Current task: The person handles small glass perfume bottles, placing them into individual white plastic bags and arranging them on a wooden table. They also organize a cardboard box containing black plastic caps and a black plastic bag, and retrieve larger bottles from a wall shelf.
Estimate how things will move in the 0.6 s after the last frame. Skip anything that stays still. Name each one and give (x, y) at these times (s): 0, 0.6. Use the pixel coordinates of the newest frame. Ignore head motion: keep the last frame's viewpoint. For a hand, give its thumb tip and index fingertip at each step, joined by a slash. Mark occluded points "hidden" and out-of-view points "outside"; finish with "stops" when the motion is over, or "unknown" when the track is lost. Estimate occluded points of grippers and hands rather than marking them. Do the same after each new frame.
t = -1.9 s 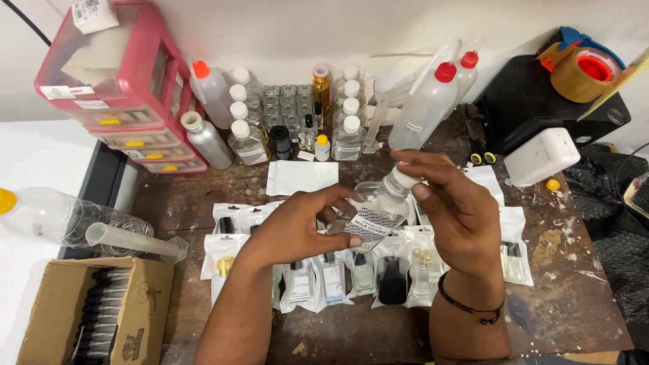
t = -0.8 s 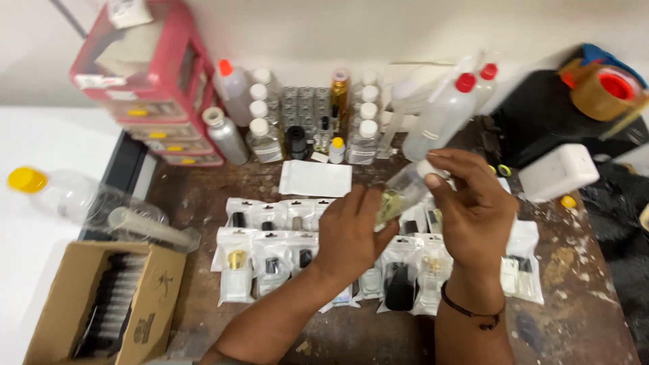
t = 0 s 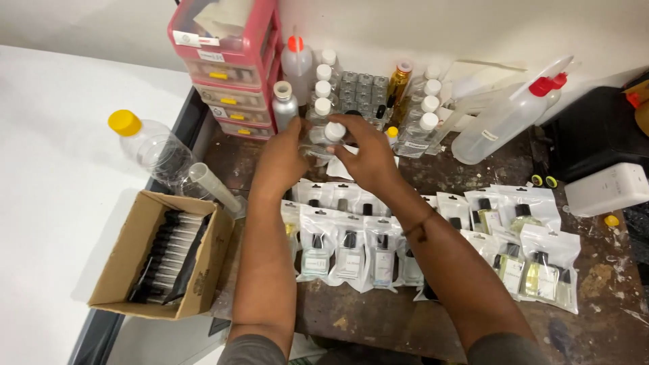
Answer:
right hand: (333, 146)/(330, 116) (323, 140)/(315, 120)

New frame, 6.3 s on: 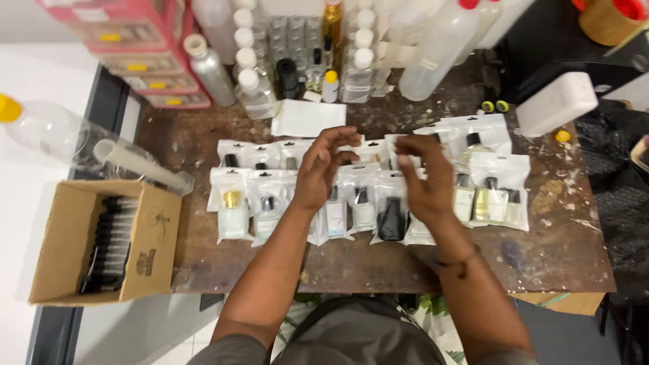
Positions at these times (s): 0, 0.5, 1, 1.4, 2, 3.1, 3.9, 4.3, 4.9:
white pouch with beige-capped perfume: (419, 229) (419, 229) (419, 229) (419, 229) (419, 229) (419, 229) (419, 229) (419, 229) (426, 212)
left hand: (321, 150)/(352, 126) (380, 169)/(374, 148) (381, 168)/(375, 147) (381, 168)/(374, 146) (380, 167)/(373, 146) (375, 165)/(369, 144) (373, 169)/(365, 139) (312, 243)/(285, 196) (305, 247)/(279, 203)
right hand: (399, 162)/(400, 140) (364, 174)/(368, 153) (366, 174)/(370, 153) (368, 172)/(371, 151) (367, 173)/(370, 152) (366, 173)/(367, 151) (364, 171)/(369, 148) (364, 175)/(371, 152) (353, 192)/(363, 166)

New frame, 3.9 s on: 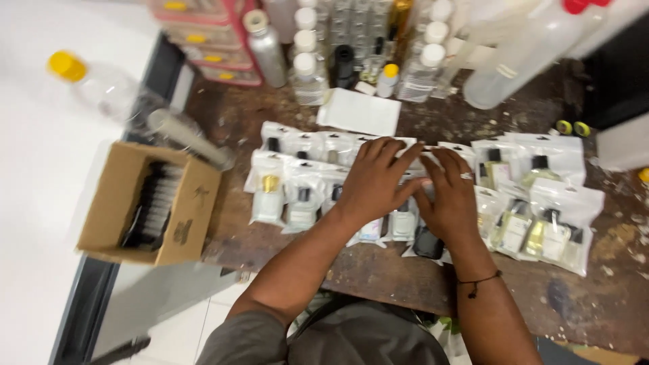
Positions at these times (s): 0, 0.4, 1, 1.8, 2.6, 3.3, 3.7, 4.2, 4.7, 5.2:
white pouch with gold-capped perfume: (269, 192) (269, 192) (269, 192) (273, 183) (272, 177) (272, 159) (274, 164) (275, 158) (280, 162) (280, 162)
white pouch with squat perfume bottle: (302, 201) (302, 201) (302, 201) (307, 191) (304, 184) (304, 170) (303, 171) (307, 166) (312, 172) (312, 172)
white pouch with black-capped perfume: hidden (340, 203) (340, 203) (340, 203) (339, 193) (339, 179) (338, 182) (340, 173) stops
white pouch with iridescent-label perfume: (370, 229) (370, 229) (370, 229) (370, 229) (370, 229) (373, 189) (371, 188) (371, 174) stops
white pouch with black-capped perfume: (403, 218) (403, 218) (403, 218) (403, 218) (403, 218) (403, 192) (401, 190) (404, 181) (402, 174) (402, 174)
white pouch with black bottle: (428, 241) (428, 241) (428, 241) (433, 228) (433, 217) (432, 194) (441, 189) (439, 187) (438, 185) (435, 172)
white pouch with beige-capped perfume: (487, 214) (487, 214) (485, 213) (482, 211) (481, 207) (480, 196) (476, 202) (480, 197) (477, 198) (475, 183)
white pouch with yellow perfume and vial: (513, 224) (513, 224) (513, 224) (513, 224) (513, 224) (513, 224) (513, 224) (513, 224) (513, 224) (508, 201)
wide white pouch with yellow perfume: (560, 231) (560, 231) (560, 231) (560, 231) (560, 231) (560, 231) (560, 231) (560, 231) (557, 228) (545, 194)
white pouch with round yellow perfume: (544, 164) (544, 164) (544, 164) (544, 164) (544, 164) (544, 164) (544, 164) (544, 164) (544, 164) (539, 136)
left hand: (423, 181)/(419, 147) (342, 245)/(323, 193) (334, 248)/(315, 199) (361, 241)/(335, 184) (353, 238)/(331, 180) (342, 214)/(327, 164) (364, 223)/(346, 167) (368, 215)/(351, 165) (474, 264)/(508, 219) (497, 240)/(512, 193)
right hand: (410, 180)/(421, 156) (410, 184)/(422, 161) (396, 202)/(413, 177) (412, 250)/(443, 204) (404, 245)/(431, 198) (391, 217)/(399, 176) (371, 223)/(388, 175) (387, 230)/(410, 181) (518, 272)/(564, 226) (511, 236)/(542, 188)

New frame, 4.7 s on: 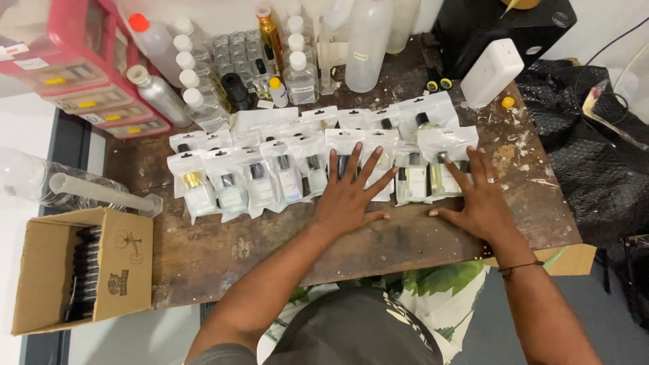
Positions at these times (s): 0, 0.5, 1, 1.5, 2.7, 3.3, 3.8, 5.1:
cardboard box of vials: (86, 270) (86, 270) (86, 270) (86, 270) (86, 270) (73, 279) (162, 276) (338, 243)
black plastic bag: hidden hidden hidden hidden hidden (93, 285) (165, 302) (327, 256)
white pouch with black bottle: (345, 162) (342, 153) (339, 149) (337, 157) stops
white pouch with beige-capped perfume: (379, 162) (376, 151) (375, 144) (369, 149) stops
white pouch with yellow perfume and vial: (412, 175) (404, 156) (401, 148) stops
wide white pouch with yellow perfume: (450, 165) (433, 142) (432, 134) (435, 140) stops
white pouch with round yellow perfume: (426, 115) (412, 98) (411, 90) stops
left hand: (390, 216)/(396, 168) (401, 190)/(396, 147) (394, 186)/(389, 142) (271, 214)/(237, 171) (156, 255)/(99, 251) (107, 315)/(96, 321) (161, 338)/(156, 343) (304, 284)/(302, 287)
right hand: (431, 211)/(445, 159) (417, 184)/(421, 136) (413, 177)/(419, 128) (304, 216)/(296, 176) (248, 240)/(234, 223) (136, 261)/(84, 249) (200, 283)/(200, 267) (364, 273)/(366, 279)

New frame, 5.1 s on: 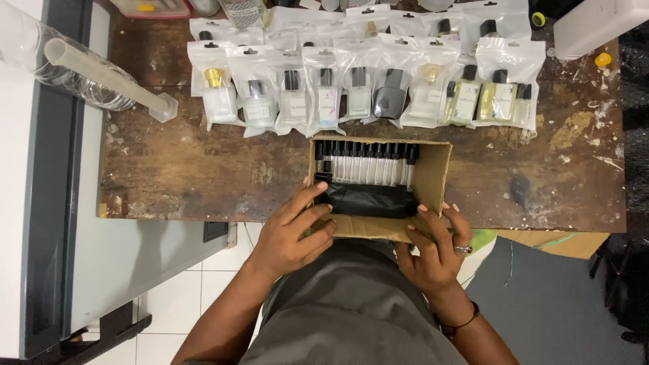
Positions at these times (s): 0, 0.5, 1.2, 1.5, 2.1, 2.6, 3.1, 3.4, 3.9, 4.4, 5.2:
black plastic bag: (369, 201) (370, 202) (368, 206) (368, 206) (368, 206) (368, 205) (369, 207) (369, 204) (369, 207) (371, 205) (344, 203)
right hand: (403, 225)/(406, 232) (402, 227)/(407, 234) (404, 239)/(409, 240) (403, 238)/(409, 239) (405, 238)/(409, 240) (406, 238)/(409, 240) (408, 236)/(412, 240) (404, 229)/(405, 238) (402, 230)/(406, 239) (407, 236)/(412, 236) (355, 207)/(365, 168)

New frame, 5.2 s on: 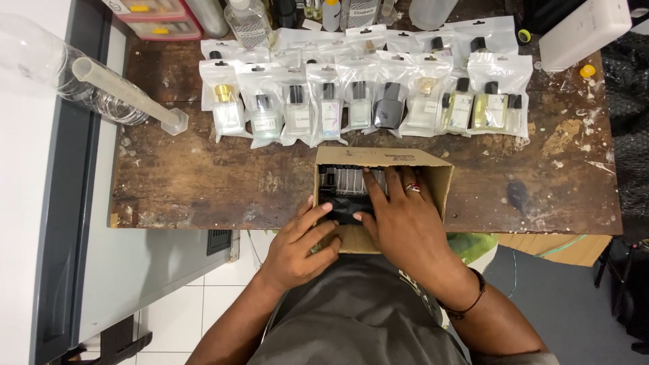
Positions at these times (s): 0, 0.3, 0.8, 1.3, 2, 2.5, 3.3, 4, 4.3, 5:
cardboard box of vials: (381, 199) (381, 199) (382, 198) (380, 195) (379, 186) (379, 185) (380, 184) stops
black plastic bag: (350, 208) (346, 208) (339, 213) (340, 206) (340, 206) (340, 206) (356, 199) (359, 201) (357, 200) (371, 188)
left hand: (344, 243)/(341, 245) (344, 244)/(339, 247) (345, 245)/(338, 247) (343, 233)/(339, 234) (340, 224)/(340, 228) (339, 223)/(342, 226) (344, 221)/(345, 223) stops
right hand: (360, 212)/(369, 176) (356, 214)/(359, 183) (354, 217)/(336, 196) (349, 204)/(327, 183) (343, 200)/(327, 184) (346, 196)/(337, 193) (375, 208)/(378, 188) (392, 208)/(397, 205) (387, 215)/(390, 204) (399, 173)/(388, 174)

